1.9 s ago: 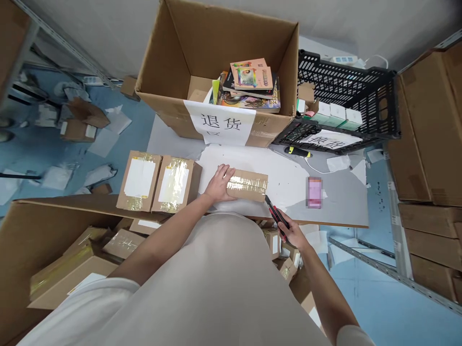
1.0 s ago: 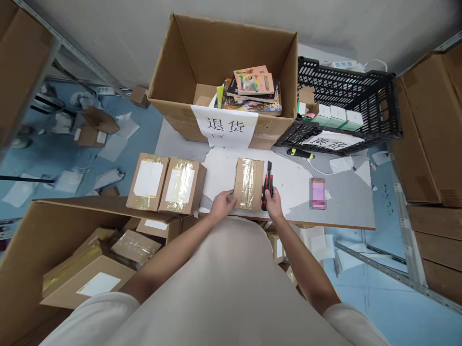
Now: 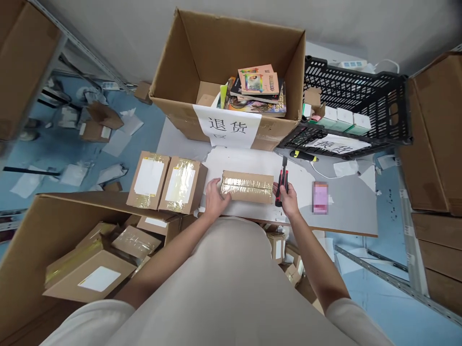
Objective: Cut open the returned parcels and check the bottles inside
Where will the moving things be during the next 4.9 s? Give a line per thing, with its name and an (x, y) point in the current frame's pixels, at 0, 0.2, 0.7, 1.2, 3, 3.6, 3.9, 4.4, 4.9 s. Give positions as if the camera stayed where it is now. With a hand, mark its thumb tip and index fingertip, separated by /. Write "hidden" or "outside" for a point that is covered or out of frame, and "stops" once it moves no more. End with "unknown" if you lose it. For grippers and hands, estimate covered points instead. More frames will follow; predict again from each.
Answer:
red and black utility knife: (282, 183) (283, 202) (286, 210) (284, 217) (279, 191) (253, 187) (248, 185) (277, 190) (305, 199)
left hand: (229, 193)/(221, 179) (242, 203)/(241, 173) (242, 204)/(242, 175) (243, 204)/(242, 175) (224, 187)/(223, 186) (232, 198)/(242, 194) (233, 199)/(242, 195) (231, 197)/(241, 193) (237, 197)/(245, 191)
right hand: (283, 185)/(278, 184) (283, 203)/(282, 201) (286, 213)/(283, 202) (286, 224)/(283, 211) (279, 195)/(277, 193) (255, 192)/(254, 188) (248, 188)/(249, 186) (284, 193)/(280, 193) (308, 209)/(306, 206)

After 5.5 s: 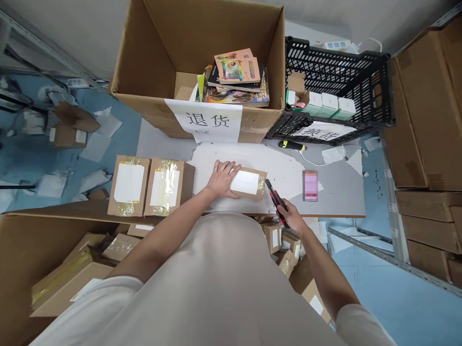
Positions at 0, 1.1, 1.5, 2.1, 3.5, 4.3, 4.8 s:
small taped cardboard parcel: (241, 181) (239, 171) (237, 181) (237, 183) (234, 183) stops
red and black utility knife: (277, 202) (278, 206) (254, 188) (260, 205) (273, 199) (273, 214) (276, 185)
left hand: (238, 198)/(241, 167) (241, 184)/(227, 160) (225, 197)/(223, 183) (233, 167)/(232, 154) (237, 199)/(233, 170) stops
right hand: (278, 206)/(277, 206) (277, 211)/(274, 208) (253, 192)/(251, 189) (260, 205)/(259, 203) (273, 204)/(272, 191) (273, 221)/(271, 206) (275, 193)/(279, 182)

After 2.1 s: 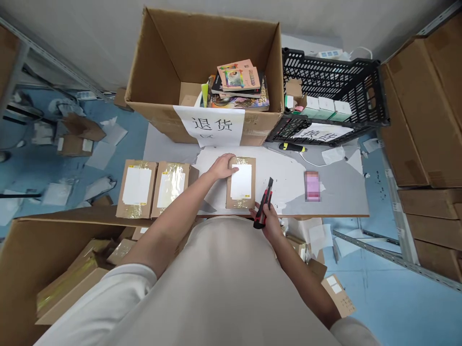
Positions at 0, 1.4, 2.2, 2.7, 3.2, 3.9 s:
red and black utility knife: (264, 204) (276, 198) (277, 213) (279, 186) stops
left hand: (236, 167)/(235, 155) (241, 198)/(237, 170) (241, 199)/(237, 171) (241, 200)/(236, 173) stops
right hand: (264, 203)/(262, 202) (277, 202)/(275, 190) (277, 219)/(275, 206) (278, 193)/(282, 183) (296, 191)/(304, 185) (298, 188)/(306, 182)

